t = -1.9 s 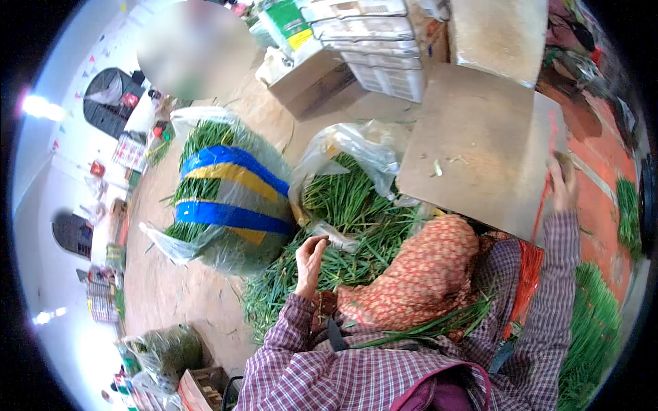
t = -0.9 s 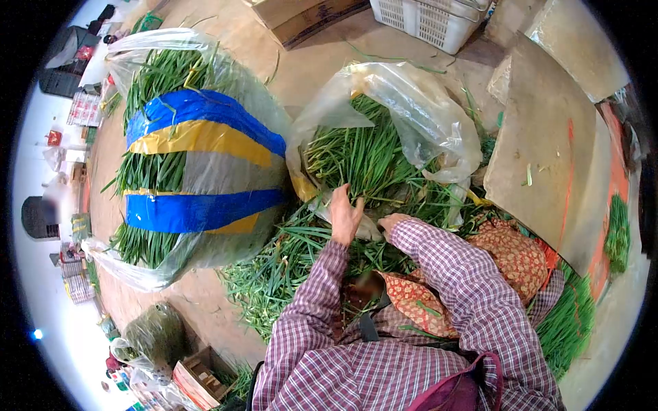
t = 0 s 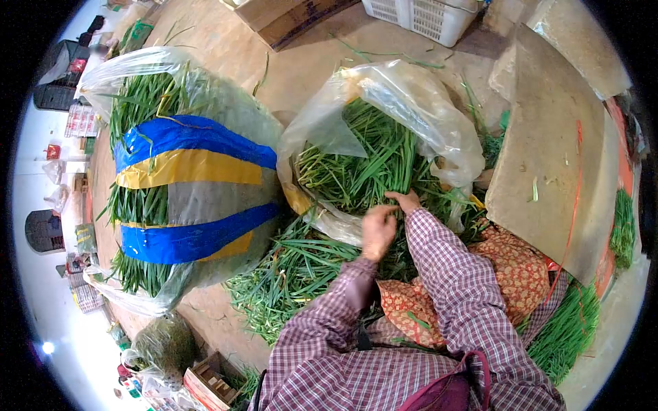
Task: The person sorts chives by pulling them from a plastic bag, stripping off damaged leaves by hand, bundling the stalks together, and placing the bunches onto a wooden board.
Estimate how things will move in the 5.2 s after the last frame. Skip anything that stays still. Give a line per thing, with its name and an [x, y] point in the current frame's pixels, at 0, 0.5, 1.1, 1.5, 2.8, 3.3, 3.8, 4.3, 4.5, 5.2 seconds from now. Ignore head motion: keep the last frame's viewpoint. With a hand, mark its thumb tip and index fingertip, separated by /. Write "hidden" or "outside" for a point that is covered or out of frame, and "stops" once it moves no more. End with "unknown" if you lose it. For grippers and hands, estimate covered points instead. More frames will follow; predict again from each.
bunch of green chives: [389, 164] [388, 165] [396, 164] [393, 175] [414, 200] [395, 252] [374, 323] [371, 339] [333, 326] [194, 229]
left hand: [388, 215]/[388, 206] [378, 197]/[369, 197] [369, 191]/[368, 193] [428, 157]/[420, 165] [325, 175]/[343, 163] [341, 290]/[386, 261] [316, 282]/[360, 246] [406, 389]/[398, 297] outside/[483, 338] [68, 276]/[81, 206]
right hand: [384, 193]/[402, 190] [384, 192]/[406, 194] [396, 190]/[421, 191] [407, 178]/[414, 177] [437, 283]/[432, 254] [424, 303]/[415, 268] [412, 384]/[408, 314] [375, 370]/[405, 291] [379, 382]/[389, 266] [464, 259]/[455, 247]

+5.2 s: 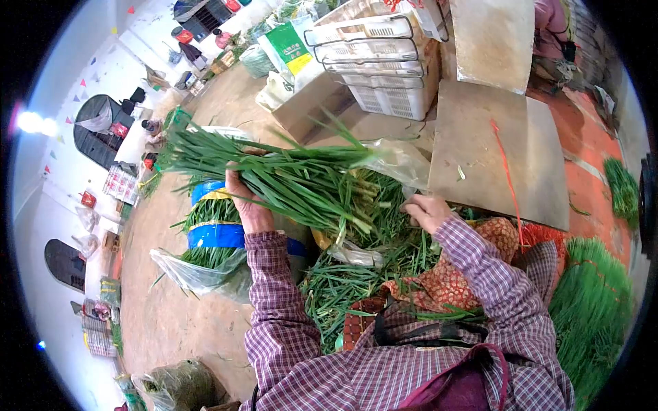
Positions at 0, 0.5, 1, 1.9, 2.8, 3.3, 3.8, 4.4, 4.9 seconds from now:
bunch of green chives: [280, 177] [280, 176] [261, 185] [269, 184] [275, 180] [272, 172] [281, 167] [302, 162] [291, 162]
left hand: [232, 163]/[248, 149] [242, 166]/[254, 149] [198, 184]/[200, 169] [215, 180]/[221, 166] [221, 175]/[228, 158] [222, 168]/[229, 151] [235, 161]/[239, 142] [252, 158]/[258, 145] [235, 166]/[241, 152]
right hand: [407, 206]/[404, 207] [366, 186]/[377, 179] [420, 227]/[429, 207] [414, 225]/[416, 211] [378, 187]/[382, 182] [410, 205]/[416, 202] [379, 180]/[382, 182] [344, 190]/[342, 181] [399, 235]/[407, 198]

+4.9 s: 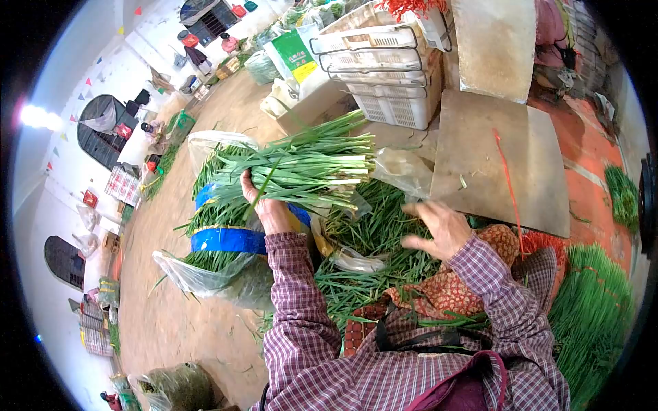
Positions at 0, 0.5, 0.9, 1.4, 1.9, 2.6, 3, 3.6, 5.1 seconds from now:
bunch of green chives: [298, 170] [301, 166] [311, 180] [304, 191] [308, 196] [317, 198] [423, 222] [472, 288] [475, 305]
left hand: [243, 171]/[248, 158] [243, 175]/[255, 155] [257, 176]/[270, 162] [243, 182]/[246, 166] [241, 192]/[246, 183] [255, 182]/[263, 177] [415, 233]/[417, 202] [503, 332]/[501, 327] [499, 331]/[499, 325]
right hand: [404, 241]/[411, 206] [395, 210]/[399, 202] [371, 200]/[370, 204] [413, 211]/[412, 189] [412, 215]/[413, 211] [442, 180]/[422, 198] [430, 196]/[414, 218] [492, 243]/[499, 237] [420, 268]/[413, 264]

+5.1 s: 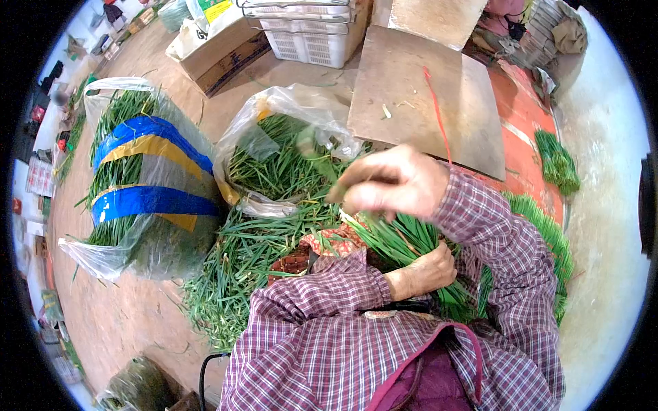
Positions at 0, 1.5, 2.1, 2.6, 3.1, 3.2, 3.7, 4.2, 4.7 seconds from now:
right hand: [352, 202]/[341, 198] [316, 196]/[305, 194] [352, 198]/[353, 191] [337, 201]/[334, 188] [371, 211]/[361, 208] [372, 210]/[359, 208] [385, 211]/[359, 196] [371, 207]/[361, 206] [352, 198]/[344, 183]

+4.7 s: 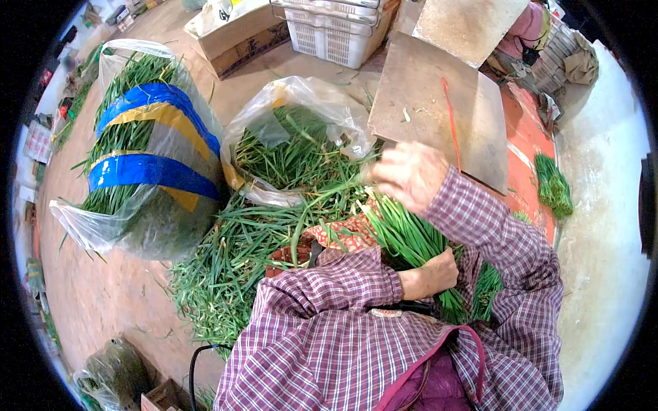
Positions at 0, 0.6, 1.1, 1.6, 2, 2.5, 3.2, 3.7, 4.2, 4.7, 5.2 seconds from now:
bunch of green chives: [411, 241] [410, 222] [411, 248] [411, 233] [413, 230] [416, 229] [415, 231] [416, 231] [412, 244] [420, 203] [421, 212]
single thin chive stalk: hidden hidden hidden hidden hidden [466, 55] [445, 116] [421, 67] stops
left hand: [443, 278]/[437, 273] [446, 273]/[460, 266] [441, 279]/[445, 272] [444, 280]/[441, 276] [447, 281]/[446, 276] [448, 283]/[447, 278] [445, 284]/[445, 278] [442, 293]/[469, 279] [390, 224]/[383, 197] [398, 138]/[390, 121] [408, 159]/[403, 145]
right hand: [380, 192]/[373, 177] [390, 233]/[392, 221] [363, 182]/[342, 175] [421, 187]/[425, 180] [438, 161]/[447, 156] [477, 70]/[468, 71] [461, 90]/[463, 90] [397, 181]/[410, 154] [384, 211]/[398, 157] [431, 122]/[425, 104] [411, 142]/[413, 126]

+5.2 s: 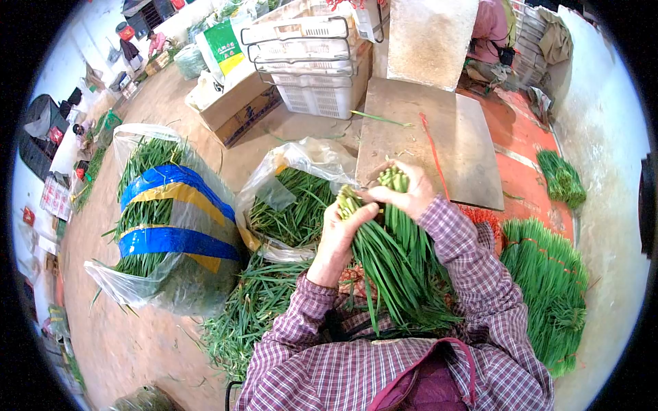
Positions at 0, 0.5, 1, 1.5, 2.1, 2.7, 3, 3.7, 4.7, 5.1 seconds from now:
bunch of green chives: [393, 252] [345, 270] [373, 261] [365, 259] [380, 253] [438, 181] [408, 227] [390, 247] [395, 255] [413, 248]
left hand: [372, 209]/[368, 198] [300, 204]/[316, 160] [336, 216]/[344, 165] [348, 212]/[353, 190] [349, 212]/[352, 202] [196, 172]/[205, 168] [316, 168]/[312, 153] [380, 194]/[373, 170] [398, 204]/[393, 188] [347, 196]/[343, 191]
right hand: [371, 195]/[376, 178] [439, 151]/[441, 136] [352, 206]/[352, 187] [382, 170]/[392, 149] [367, 192]/[369, 183] [491, 97]/[484, 84] [407, 153]/[404, 141] [375, 176]/[372, 161] [396, 175]/[390, 164] [420, 163]/[416, 155]

